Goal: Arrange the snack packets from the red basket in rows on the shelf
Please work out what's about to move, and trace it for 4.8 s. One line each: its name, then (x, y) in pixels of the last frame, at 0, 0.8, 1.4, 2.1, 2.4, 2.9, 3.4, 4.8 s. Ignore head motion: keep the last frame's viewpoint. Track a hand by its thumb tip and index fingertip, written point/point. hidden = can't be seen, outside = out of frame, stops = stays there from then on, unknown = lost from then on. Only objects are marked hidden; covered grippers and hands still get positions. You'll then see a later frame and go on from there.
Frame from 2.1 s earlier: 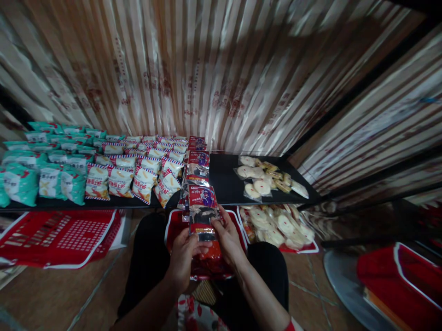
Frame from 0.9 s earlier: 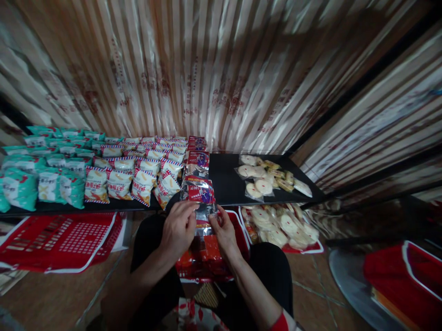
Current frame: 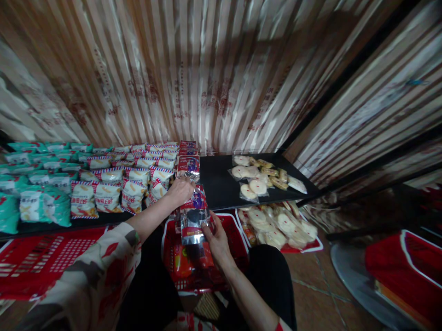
red and silver snack packet: (193, 217) (191, 212) (190, 209) (189, 214) (188, 215) (188, 217) (188, 212) (185, 209)
left hand: (192, 190)/(192, 186) (192, 171)/(188, 174) (192, 171)/(189, 175) (192, 183)/(192, 184) (194, 185)/(194, 185) (191, 192)/(194, 186) (193, 205)/(187, 190) (192, 258)/(195, 259)
right hand: (204, 223)/(209, 210) (202, 219)/(205, 206) (196, 203)/(201, 191) (199, 208)/(199, 198) (196, 214)/(199, 202) (200, 210)/(204, 199) (196, 186)/(197, 178) (205, 249)/(205, 250)

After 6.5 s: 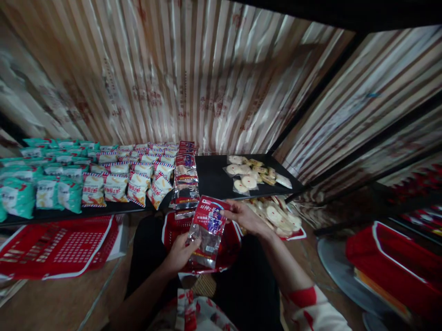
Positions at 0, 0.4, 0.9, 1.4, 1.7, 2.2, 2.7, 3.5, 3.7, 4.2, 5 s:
red and silver snack packet: (207, 232) (203, 217) (203, 197) (197, 173) (191, 168) (192, 167) (189, 149) stops
left hand: (201, 239)/(203, 240) (197, 228)/(197, 225) (197, 209)/(196, 210) (192, 190)/(185, 178) (190, 189)/(192, 179) (190, 188)/(192, 177) (191, 164)/(191, 154) (188, 154)/(188, 150) (188, 154)/(188, 151) (187, 151)/(188, 152) (211, 237)/(219, 237)
right hand: (220, 213)/(223, 214) (213, 218)/(209, 211) (209, 199)/(209, 196) (201, 172)/(204, 175) (196, 163)/(200, 167) (196, 167)/(202, 162) (195, 149)/(196, 146) (190, 147)/(190, 148) (190, 147)/(189, 149) (191, 146)/(189, 148) (220, 194)/(218, 192)

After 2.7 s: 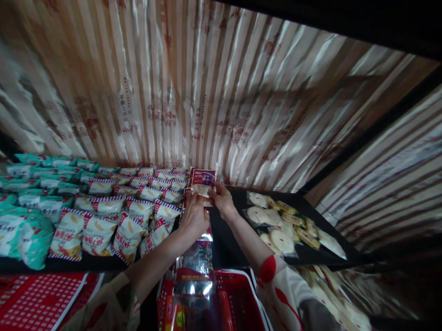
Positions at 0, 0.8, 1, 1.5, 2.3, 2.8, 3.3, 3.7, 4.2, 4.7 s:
red and silver snack packet: (202, 188) (198, 179) (198, 180) stops
left hand: (204, 211)/(204, 194) (199, 193)/(199, 185) (199, 193)/(200, 187) (198, 188)/(200, 188) outside unknown
right hand: (209, 189)/(211, 182) (203, 180)/(202, 181) (202, 181)/(201, 182) (204, 180)/(201, 181) (242, 266)/(237, 258) unknown

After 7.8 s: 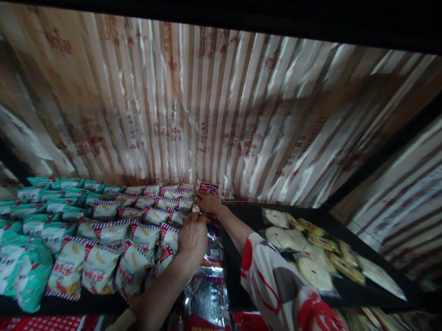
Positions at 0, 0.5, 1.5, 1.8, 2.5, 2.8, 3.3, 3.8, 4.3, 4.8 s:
red and silver snack packet: (207, 199) (207, 199) (208, 200) (208, 200) (208, 200) (207, 200) (208, 199) (207, 204) (205, 210) (205, 210)
red and silver snack packet: (212, 266) hidden hidden hidden hidden hidden hidden hidden (203, 259) (203, 263)
left hand: (200, 224)/(205, 221) (206, 231)/(208, 228) (210, 238)/(210, 226) (210, 239)/(209, 227) (211, 239)/(210, 228) (211, 240)/(210, 228) (209, 239)/(207, 227) (212, 263)/(214, 242) (216, 325)/(214, 289) outside/(181, 315)
right hand: (195, 199)/(195, 198) (198, 200)/(197, 198) (199, 202)/(198, 199) (199, 202)/(198, 199) (200, 203)/(197, 200) (199, 204)/(197, 202) (198, 199)/(197, 196) (220, 203)/(216, 197) (217, 263)/(222, 255) (219, 263)/(220, 257)

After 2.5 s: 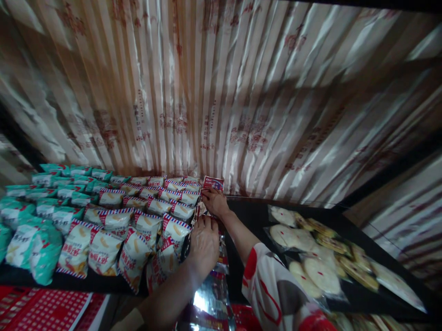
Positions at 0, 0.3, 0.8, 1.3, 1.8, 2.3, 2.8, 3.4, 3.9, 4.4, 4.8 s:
red and silver snack packet: (209, 302) (209, 302) (209, 302) (209, 302) (209, 302) (209, 302) (209, 302) (199, 291) (197, 297) (194, 306) (197, 309)
red and silver snack packet: (212, 194) (211, 194) (212, 193) (211, 197) (209, 204) (209, 204) (209, 204) (209, 204) (210, 198) (209, 198) (211, 194)
left hand: (213, 233)/(213, 222) (213, 234)/(213, 222) (211, 232)/(210, 221) (213, 256)/(217, 236) (214, 316)/(214, 281) outside/(180, 303) (169, 320)/(176, 288) (211, 299)/(215, 270) (220, 298)/(217, 269) (223, 292)/(216, 258) (222, 300)/(217, 265)
right hand: (204, 196)/(201, 194) (203, 198)/(201, 195) (202, 193)/(201, 189) (224, 197)/(221, 191) (219, 256)/(224, 249) (221, 256)/(222, 251) (221, 257)/(219, 253) (220, 240)/(219, 226) (201, 212)/(202, 204) (203, 210)/(205, 200) (220, 251)/(223, 253)

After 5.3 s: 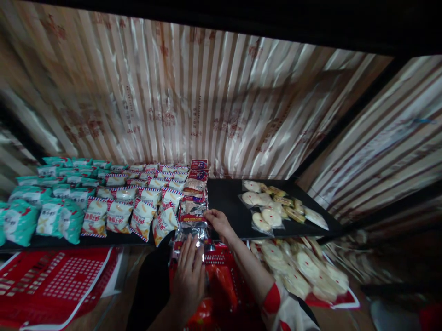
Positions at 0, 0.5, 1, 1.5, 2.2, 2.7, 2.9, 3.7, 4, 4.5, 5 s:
red and silver snack packet: (189, 246) (192, 244) (192, 244) (192, 244) (186, 233) (185, 231) (183, 233) (190, 198) stops
red and silver snack packet: (193, 212) (198, 217) (204, 219) (241, 219) (194, 195) (193, 194) (193, 193) (195, 179) (195, 178) (195, 176) (195, 174)
left hand: (197, 264)/(204, 245) (199, 214)/(202, 203) (201, 194)/(203, 188) (197, 195)/(198, 188) (198, 239)/(195, 231) (193, 245)/(197, 232) (193, 241)/(200, 227) (194, 229)/(199, 212) (195, 227)/(199, 210) (198, 221)/(200, 207) (198, 215)/(199, 203)
right hand: (203, 213)/(205, 216) (205, 213)/(206, 214) (214, 218)/(214, 221) (254, 233)/(253, 231) (202, 198)/(205, 203) (202, 201)/(205, 199) (203, 202)/(203, 199) (203, 200)/(201, 196) (203, 195)/(202, 191) (204, 190)/(201, 187) (198, 184)/(198, 179)

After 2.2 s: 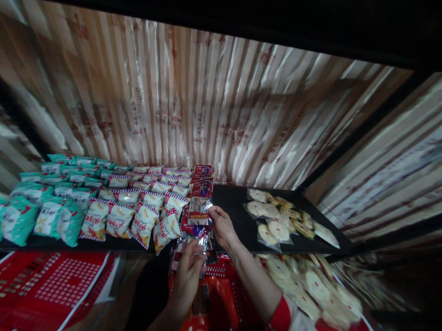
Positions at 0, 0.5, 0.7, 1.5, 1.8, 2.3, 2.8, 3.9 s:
red and silver snack packet: (191, 246) (190, 243) (188, 245) (195, 207) stops
red and silver snack packet: (200, 203) (198, 202) (198, 201) (200, 185) (200, 185) (200, 182) (200, 180) (201, 187)
left hand: (203, 252)/(198, 242) (197, 258)/(201, 243) (197, 254)/(204, 238) (197, 240)/(203, 221) (198, 237)/(204, 219) (202, 231)/(204, 215) (202, 224)/(204, 211) (202, 224)/(205, 211)
right hand: (209, 208)/(211, 213) (208, 210)/(211, 207) (208, 211)/(208, 208) (208, 209)/(206, 204) (208, 203)/(207, 199) (209, 197)/(206, 194) (204, 190)/(203, 185) (196, 185)/(195, 180)

